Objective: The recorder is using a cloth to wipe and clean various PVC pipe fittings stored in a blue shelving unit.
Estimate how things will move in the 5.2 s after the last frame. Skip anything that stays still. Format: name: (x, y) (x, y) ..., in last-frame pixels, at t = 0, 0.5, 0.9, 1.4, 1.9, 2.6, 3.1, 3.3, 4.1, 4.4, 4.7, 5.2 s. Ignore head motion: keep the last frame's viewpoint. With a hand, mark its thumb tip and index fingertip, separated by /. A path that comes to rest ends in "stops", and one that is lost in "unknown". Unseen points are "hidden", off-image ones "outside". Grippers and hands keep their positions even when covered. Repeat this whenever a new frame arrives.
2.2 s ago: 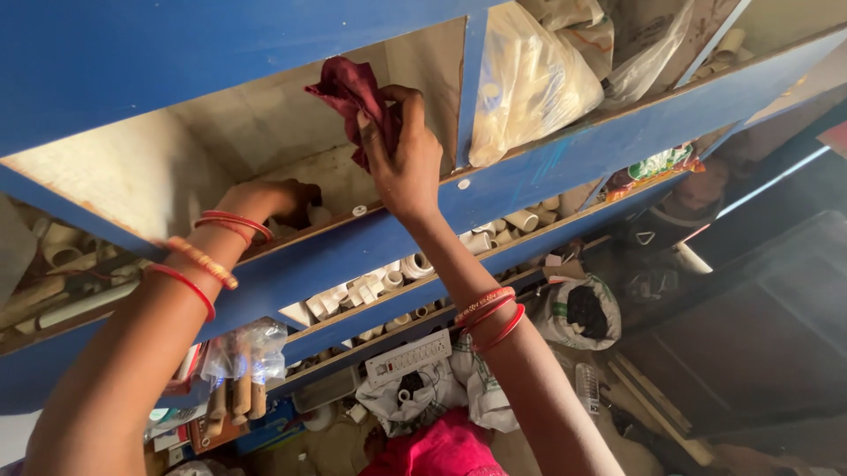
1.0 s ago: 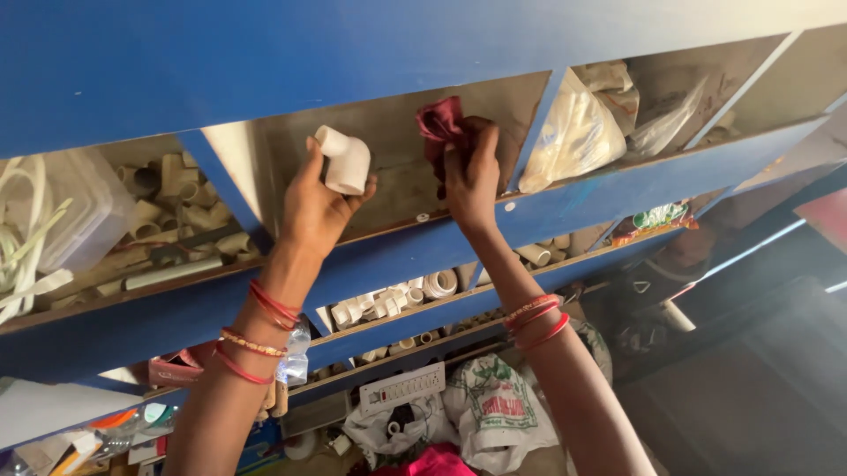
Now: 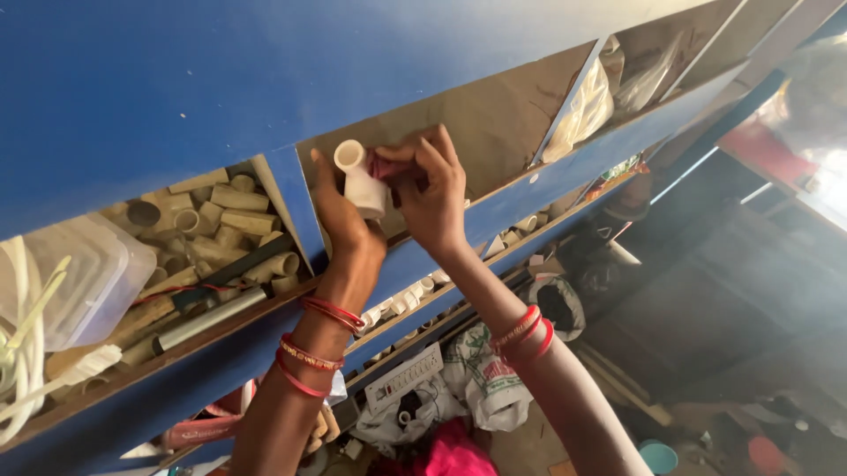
maroon cloth: (386, 167) (372, 209) (391, 199) (421, 182) (398, 184) (394, 180) (401, 171) (376, 176) (406, 145) (319, 176) (345, 157) (359, 146)
white PVC elbow fitting: (360, 178) (365, 172) (375, 179) (394, 184) (388, 192) (377, 189) (375, 179) (375, 180) (374, 182) (365, 179) (356, 176) (341, 170)
left hand: (314, 155)/(352, 143) (306, 157)/(369, 151) (316, 156)/(380, 157) (369, 155)/(385, 163) (337, 153)/(398, 169) (330, 156)/(391, 169) (346, 146)/(386, 163) (346, 154)/(370, 155) (349, 153)/(369, 148) (318, 160)/(348, 138) (293, 161)/(344, 133) (322, 149)/(350, 126)
right hand: (397, 173)/(385, 155) (403, 204)/(381, 190) (408, 203)/(397, 192) (425, 193)/(418, 174) (410, 197)/(402, 177) (391, 174)/(397, 160) (390, 173)/(399, 158) (373, 199)/(374, 180) (435, 109)/(410, 112) (335, 186)/(317, 161) (330, 164)/(347, 139) (366, 146)/(380, 116)

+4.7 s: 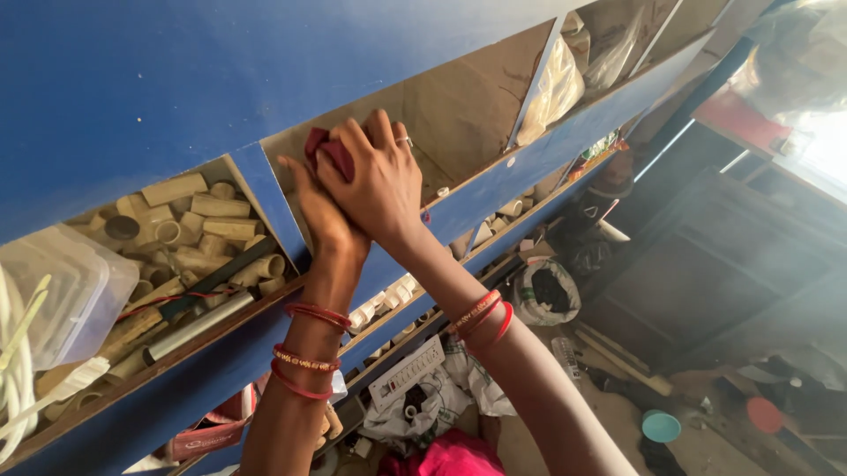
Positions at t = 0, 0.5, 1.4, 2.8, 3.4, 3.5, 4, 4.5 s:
maroon cloth: (331, 155) (345, 142) (361, 172) (380, 153) (356, 162) (360, 163) (365, 178) (369, 156)
white PVC elbow fitting: (345, 174) (328, 170) hidden (327, 156) (331, 149) (335, 143) (332, 157) (334, 154)
left hand: (279, 164)/(329, 132) (307, 150)/(334, 125) (354, 135)/(351, 138) (288, 141)/(329, 150) (305, 139)/(335, 138) (311, 137)/(330, 139) (314, 137)/(324, 138) (296, 144)/(335, 144)
right hand: (317, 162)/(332, 136) (352, 142)/(363, 110) (374, 123)/(376, 134) (389, 162)/(396, 116) (354, 171)/(362, 145) (354, 170)/(366, 142) (354, 168)/(363, 149) (361, 179)/(342, 154)

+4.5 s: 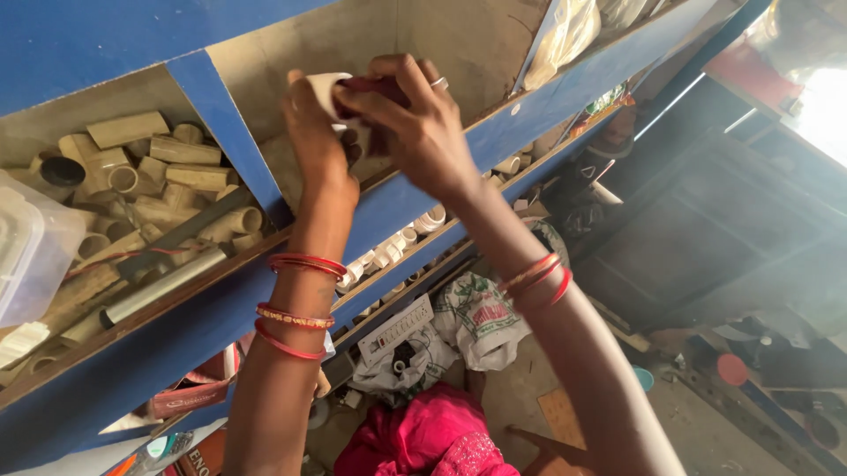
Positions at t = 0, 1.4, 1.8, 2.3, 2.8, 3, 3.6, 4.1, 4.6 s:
maroon cloth: (373, 95) (394, 91) (458, 175) (571, 169) (535, 117) (519, 136) (467, 130) (445, 126) (489, 116)
white PVC elbow fitting: (328, 95) (358, 97) (378, 110) (458, 297) (391, 293) hidden hidden hidden hidden
left hand: (285, 81)/(330, 84) (331, 74)/(354, 85) (362, 81)/(369, 78) (461, 300)/(439, 273) (383, 291)/(376, 293) (373, 276)/(351, 267) (375, 272)/(347, 270) (392, 293)/(361, 281) (396, 138)/(395, 130)
right hand: (362, 123)/(342, 90) (390, 120)/(389, 111) (496, 145)/(485, 135) (583, 194)/(596, 190) (526, 159)/(571, 110) (528, 169)/(544, 117) (496, 120)/(480, 92) (477, 119)/(467, 100) (517, 85)/(523, 54)

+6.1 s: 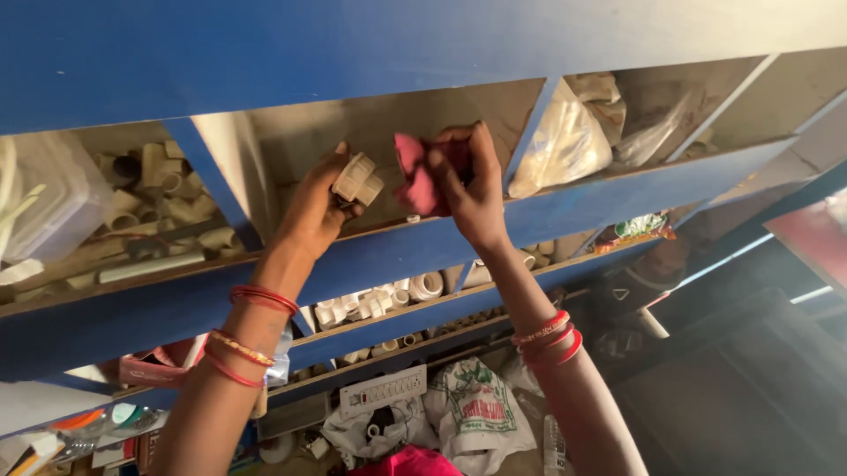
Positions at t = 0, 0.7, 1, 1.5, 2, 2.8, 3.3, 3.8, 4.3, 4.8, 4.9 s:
maroon cloth: (421, 175) (375, 173) (346, 178) (362, 182) (351, 189) (352, 203) (356, 204) (357, 209) (365, 202) (351, 211) (345, 212)
beige PVC union fitting: (357, 181) (334, 169) (320, 158) (329, 159) (331, 159) (333, 164) (335, 168) (338, 166) (341, 165) (338, 164) (334, 164)
left hand: (339, 150)/(352, 154) (323, 142)/(337, 148) (326, 152)/(330, 149) (332, 147)/(341, 139) (321, 153)/(330, 153) (318, 153)/(335, 163) (323, 155)/(339, 158) (326, 156)/(342, 163) (328, 156)/(350, 157) (320, 157)/(344, 161) (322, 161)/(342, 167)
right hand: (421, 165)/(437, 140) (359, 158)/(369, 126) (346, 166)/(349, 137) (368, 166)/(370, 153) (352, 171)/(362, 158) (350, 175)/(361, 163) (352, 182)/(364, 164) (360, 176)/(368, 166) (379, 160)/(372, 162) (353, 191)/(360, 152) (351, 192)/(358, 156)

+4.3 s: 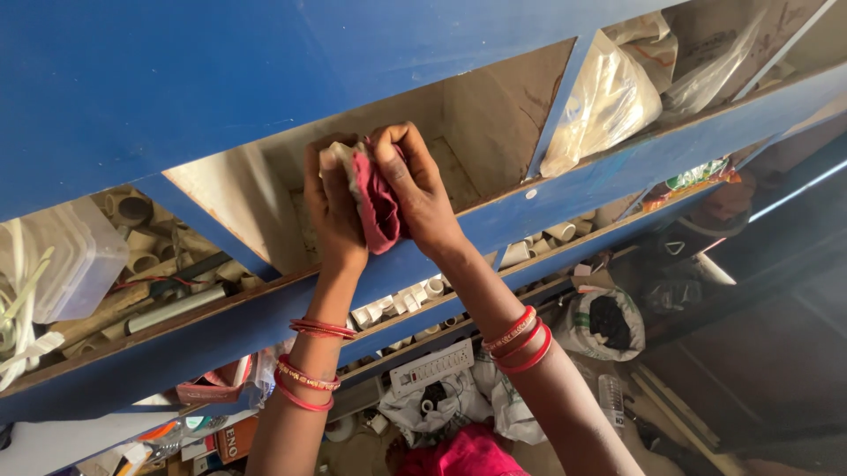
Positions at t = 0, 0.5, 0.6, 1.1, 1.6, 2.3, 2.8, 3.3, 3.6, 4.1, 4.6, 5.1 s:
maroon cloth: (377, 201) (363, 214) (357, 215) (362, 211) (357, 212) (355, 204) (358, 193) (382, 195) (415, 188) (395, 138) (333, 154) (407, 184)
beige PVC union fitting: (344, 161) (341, 161) (336, 162) (348, 173) (339, 161) (344, 163) (338, 154) (373, 152) (372, 151) (329, 144) (354, 154) (380, 163)
left hand: (328, 155)/(354, 149) (318, 157)/(348, 155) (321, 162)/(346, 163) (335, 164)/(354, 160) (343, 159)/(353, 149) (346, 159)/(335, 137) (335, 154)/(313, 130) (376, 161)/(362, 144) (354, 158)/(345, 133) (298, 158)/(300, 134) (325, 154)/(323, 135) (379, 155)/(359, 143)
right hand: (388, 150)/(380, 153) (362, 191)/(364, 143) (361, 192)/(363, 148) (375, 167)/(380, 165) (371, 179)/(365, 144) (373, 159)/(364, 141) (379, 139)/(364, 129) (406, 133)/(405, 138) (399, 147)/(423, 118) (410, 83)/(424, 74) (346, 181)/(337, 139) (411, 121)/(386, 120)

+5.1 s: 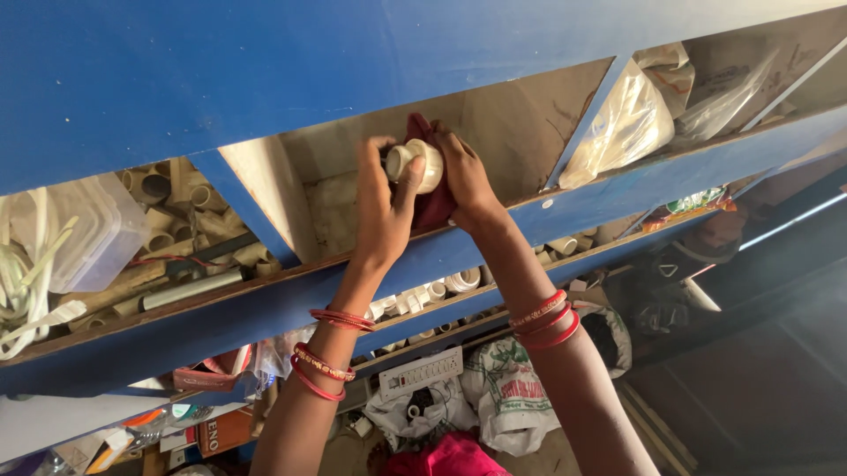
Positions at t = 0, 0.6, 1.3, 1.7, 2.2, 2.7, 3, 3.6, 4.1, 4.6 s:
maroon cloth: (433, 188) (403, 145) (416, 197) (419, 202) (409, 178) (417, 181) (412, 180) (397, 196) (419, 184) (415, 183)
beige PVC union fitting: (416, 165) (388, 173) (395, 176) (390, 165) (370, 167) (383, 170) (399, 163) stops
left hand: (417, 157)/(397, 145) (362, 154)/(380, 171) (367, 152)/(372, 163) (363, 142)/(365, 149) (360, 141)/(386, 169) (369, 144)/(380, 164) (376, 148)/(384, 165) (351, 140)/(379, 177) (382, 147)/(382, 156) (365, 139)/(372, 156)
right hand: (442, 129)/(418, 126) (407, 149)/(412, 140) (417, 138)/(400, 147) (418, 137)/(401, 143) (391, 180)/(389, 141) (399, 186)/(389, 142) (409, 157)/(421, 144) (383, 197)/(402, 145) (418, 153)/(420, 142) (396, 173)/(408, 143)

